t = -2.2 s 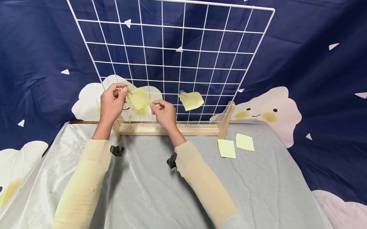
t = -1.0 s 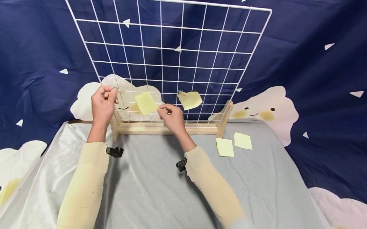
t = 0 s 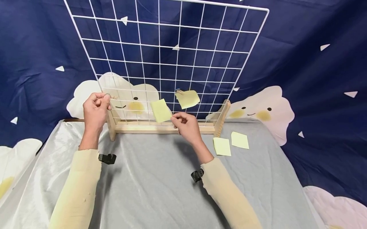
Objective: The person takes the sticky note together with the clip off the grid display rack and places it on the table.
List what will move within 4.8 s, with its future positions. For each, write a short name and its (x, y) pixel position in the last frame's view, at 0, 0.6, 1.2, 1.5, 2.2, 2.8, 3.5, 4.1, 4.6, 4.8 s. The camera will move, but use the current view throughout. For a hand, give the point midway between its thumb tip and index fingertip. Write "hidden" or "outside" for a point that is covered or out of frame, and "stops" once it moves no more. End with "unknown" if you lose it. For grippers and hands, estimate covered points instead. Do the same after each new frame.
yellow sticky note: (161, 111) (172, 115) (184, 120) (188, 124) (192, 133) (197, 140) (199, 144) stops
wooden clip with green heart: (112, 98) (106, 101) (105, 114) (101, 120) (98, 131) (98, 138) (98, 142) stops
left hand: (113, 96) (111, 103) (107, 112) (102, 117) (100, 129) (100, 135) (100, 139) stops
right hand: (176, 118) (187, 122) (198, 128) (200, 132) (205, 140) (208, 146) (212, 152) (212, 153) (214, 150) (213, 149)

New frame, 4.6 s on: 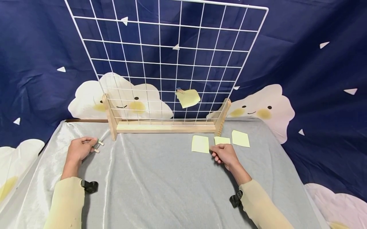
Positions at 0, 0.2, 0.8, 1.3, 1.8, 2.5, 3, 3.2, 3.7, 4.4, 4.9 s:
left hand: (101, 139) (100, 138) (101, 134) (109, 131) (121, 127) (135, 123) (146, 117) (148, 114) (157, 109) (170, 101) (177, 93)
right hand: (214, 149) (214, 147) (214, 142) (214, 134) (211, 127) (209, 119) (208, 112) (206, 110) (204, 105) stops

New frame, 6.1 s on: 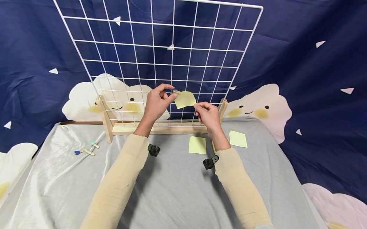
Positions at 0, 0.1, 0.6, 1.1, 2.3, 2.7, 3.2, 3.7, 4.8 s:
yellow sticky note: (185, 100) (185, 100) (184, 100) (183, 102) (191, 125) (190, 128) (183, 130) (178, 137) (176, 140)
wooden clip with blue heart: (176, 92) (176, 92) (176, 92) (172, 87) (159, 94) (156, 97) (149, 99) (144, 107) (108, 122)
left hand: (180, 92) (180, 91) (180, 91) (174, 86) (161, 94) (158, 97) (153, 100) (146, 106) (109, 122)
right hand: (199, 106) (199, 106) (199, 107) (199, 110) (200, 121) (199, 124) (196, 131) (193, 138) (192, 143)

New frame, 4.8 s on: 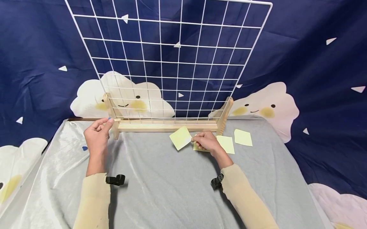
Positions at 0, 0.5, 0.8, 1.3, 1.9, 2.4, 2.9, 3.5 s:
wooden clip with blue heart: (115, 120) (98, 130) (95, 132) (93, 136) (95, 138) (97, 138) (96, 138) hidden
left hand: (116, 119) (99, 130) (96, 133) (93, 136) (95, 138) (97, 138) (98, 139) (103, 136)
right hand: (197, 141) (197, 142) (196, 142) (196, 144) (196, 145) (196, 144) (196, 143) (204, 132)

